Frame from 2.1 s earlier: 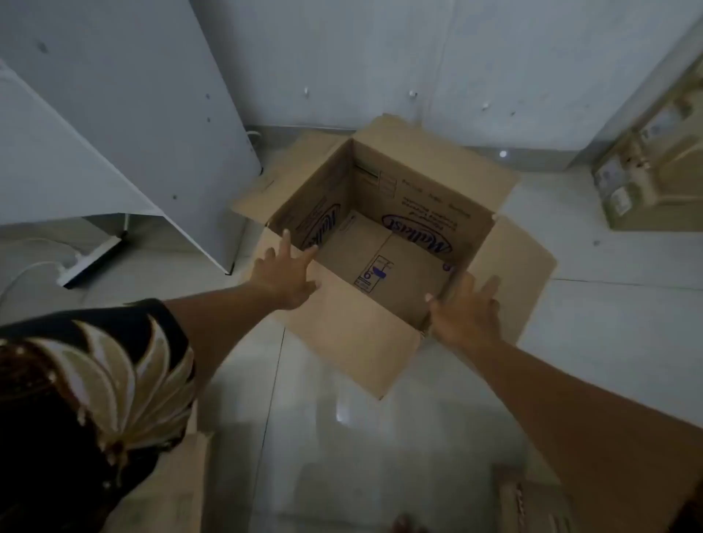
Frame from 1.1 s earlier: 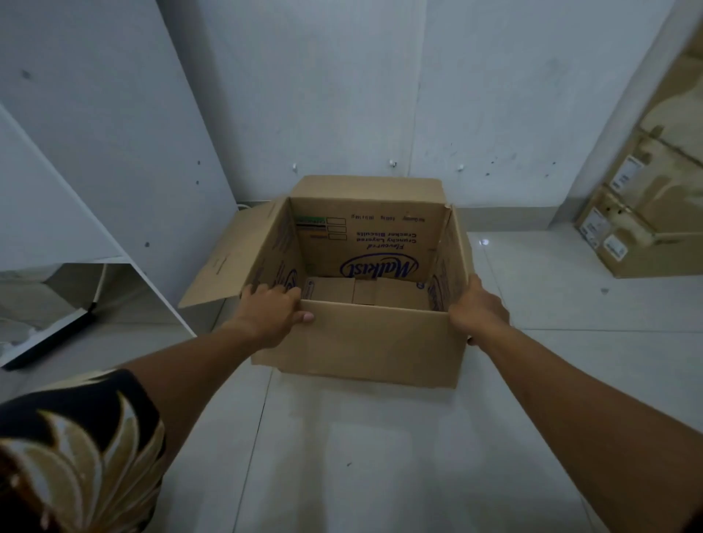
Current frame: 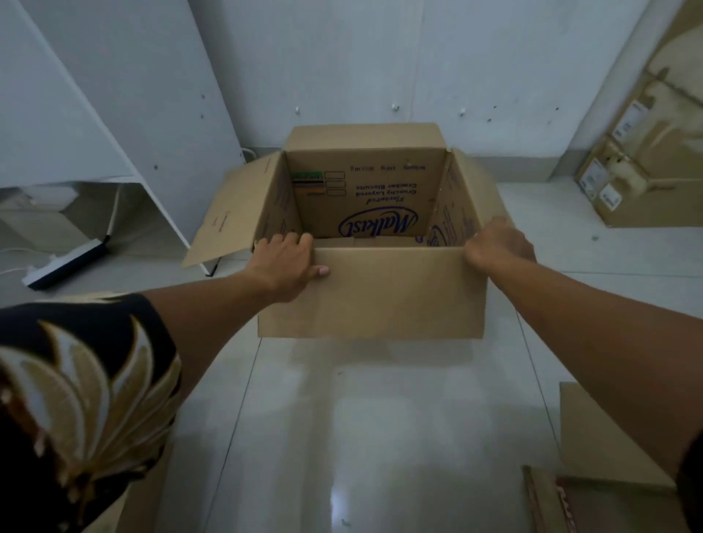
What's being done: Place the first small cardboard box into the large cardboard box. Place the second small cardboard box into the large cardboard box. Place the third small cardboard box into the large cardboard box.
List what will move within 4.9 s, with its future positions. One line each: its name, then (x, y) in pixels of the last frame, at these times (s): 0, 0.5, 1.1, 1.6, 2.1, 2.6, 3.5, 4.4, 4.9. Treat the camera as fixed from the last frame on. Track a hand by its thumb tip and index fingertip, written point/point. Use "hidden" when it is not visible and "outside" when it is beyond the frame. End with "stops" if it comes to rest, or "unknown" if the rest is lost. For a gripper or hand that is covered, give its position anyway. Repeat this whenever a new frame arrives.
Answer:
small green-trimmed Pico cardboard box: (137, 506) (137, 506) (122, 514) (121, 500) (120, 490) (130, 452) (109, 489) hidden hidden
small Teh Semesta cardboard box: (604, 489) hidden hidden hidden hidden hidden hidden outside outside
left hand: (328, 264)/(302, 253) (109, 448)/(87, 426) outside outside outside outside outside outside outside/(632, 497)
right hand: (478, 232)/(494, 231) (165, 408)/(185, 368) outside/(126, 446) (87, 521)/(121, 447) (142, 487)/(147, 429) (173, 475)/(185, 422) outside/(189, 509) outside outside

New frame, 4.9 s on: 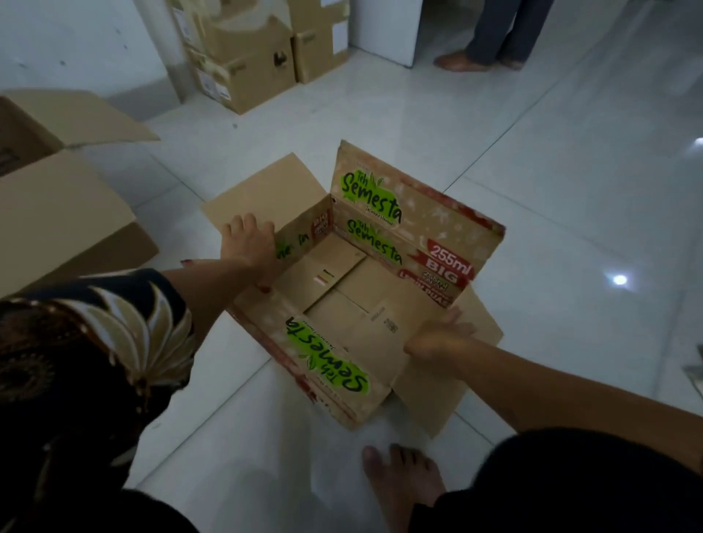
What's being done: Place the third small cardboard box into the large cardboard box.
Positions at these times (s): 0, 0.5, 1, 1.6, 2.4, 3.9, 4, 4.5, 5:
small Teh Semesta cardboard box: (357, 297) (345, 299) (321, 294) (293, 303) (261, 310) (140, 177) (41, 134) outside outside
left hand: (277, 257)/(265, 233) (254, 277)/(246, 257) (226, 334)/(211, 316) (221, 378)/(189, 366) (165, 358)/(139, 386) outside outside unknown
right hand: (415, 335)/(462, 307) (376, 433)/(361, 454) (408, 275)/(420, 263) (365, 262)/(366, 246) (322, 257)/(332, 234) (250, 36)/(268, 38) outside outside outside

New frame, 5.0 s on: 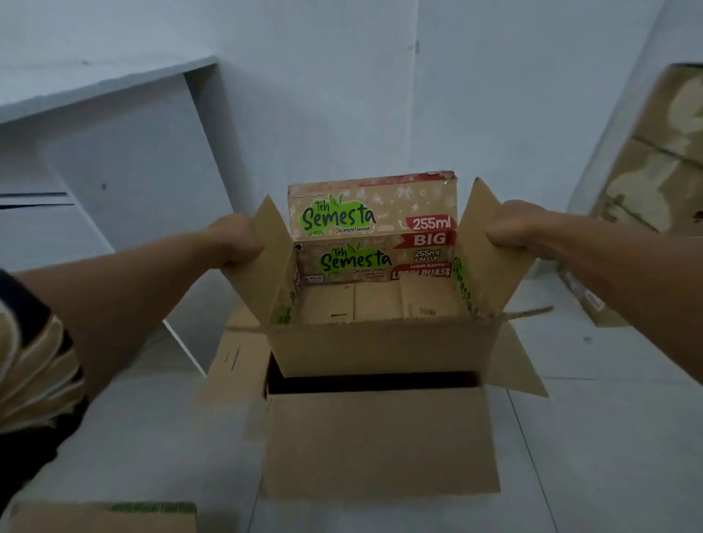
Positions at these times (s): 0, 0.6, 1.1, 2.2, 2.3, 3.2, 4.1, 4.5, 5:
small Teh Semesta cardboard box: (376, 286) (362, 285) (358, 313) (364, 322) (364, 318) (379, 357) (364, 343) stops
left hand: (251, 243)/(248, 249) (260, 292)/(245, 282) (267, 328)/(265, 321) (286, 340)/(280, 323) (287, 339)/(280, 316) (349, 420)/(345, 387) (329, 370)/(327, 361) (308, 355)/(302, 351) outside
right hand: (492, 234)/(496, 239) (428, 241)/(438, 250) (451, 316)/(454, 319) (452, 344)/(457, 322) (440, 341)/(448, 313) (404, 419)/(396, 383) (373, 372)/(375, 345) (315, 361)/(329, 349) outside

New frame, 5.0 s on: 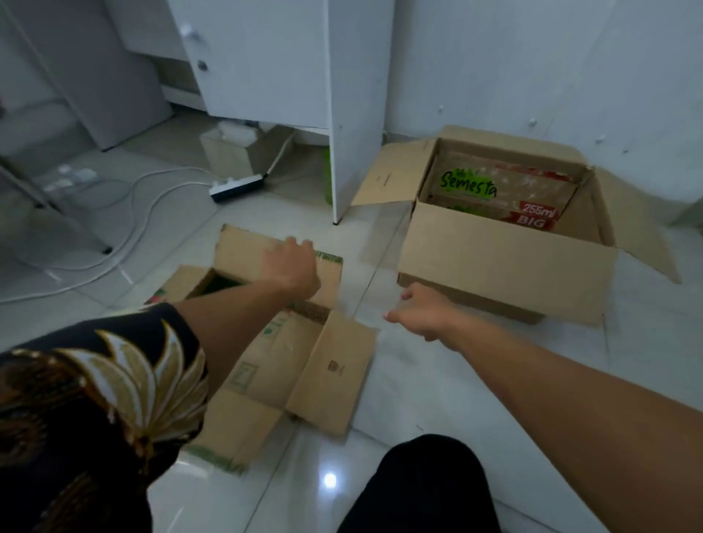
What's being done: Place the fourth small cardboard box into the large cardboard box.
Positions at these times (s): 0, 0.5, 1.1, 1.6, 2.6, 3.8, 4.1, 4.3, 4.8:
small green-trimmed Pico cardboard box: (264, 346) (264, 346) (254, 337) (264, 345) (275, 344) (342, 221) (435, 177) (481, 156) (539, 146)
left hand: (313, 272)/(303, 255) (286, 411)/(276, 384) (267, 376)/(254, 363) (173, 346)/(137, 358) (148, 322)/(137, 322) (199, 70)/(196, 80) outside/(332, 4) outside outside/(495, 15)
right hand: (384, 311)/(402, 293) (351, 379)/(376, 372) (344, 376)/(348, 370) (354, 364)/(359, 364) (371, 364)/(387, 356) (501, 195)/(500, 189) (663, 120)/(651, 123) outside outside

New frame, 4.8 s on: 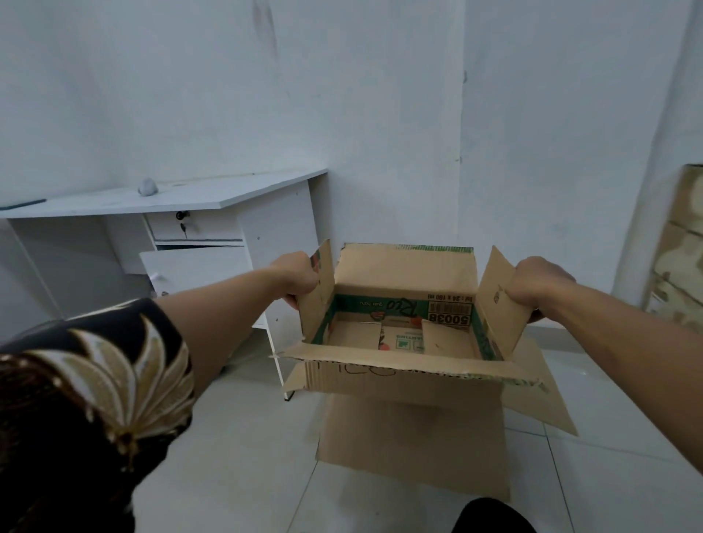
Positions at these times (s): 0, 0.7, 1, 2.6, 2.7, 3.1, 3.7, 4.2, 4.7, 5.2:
large brown Malkist cardboard box: (417, 418) (417, 418) (417, 418) (417, 418) (417, 418) (417, 418) (417, 418) (417, 418) (417, 418) (419, 362)
small green-trimmed Pico cardboard box: (401, 335) (412, 335) (409, 345) hidden (417, 412) (417, 424) (416, 411) (415, 399) (413, 376) (416, 363)
left hand: (313, 272)/(311, 285) (339, 303)/(337, 301) (346, 319)/(342, 315) unknown
right hand: (513, 290)/(514, 297) (483, 305)/(483, 311) (472, 319)/(472, 327) unknown

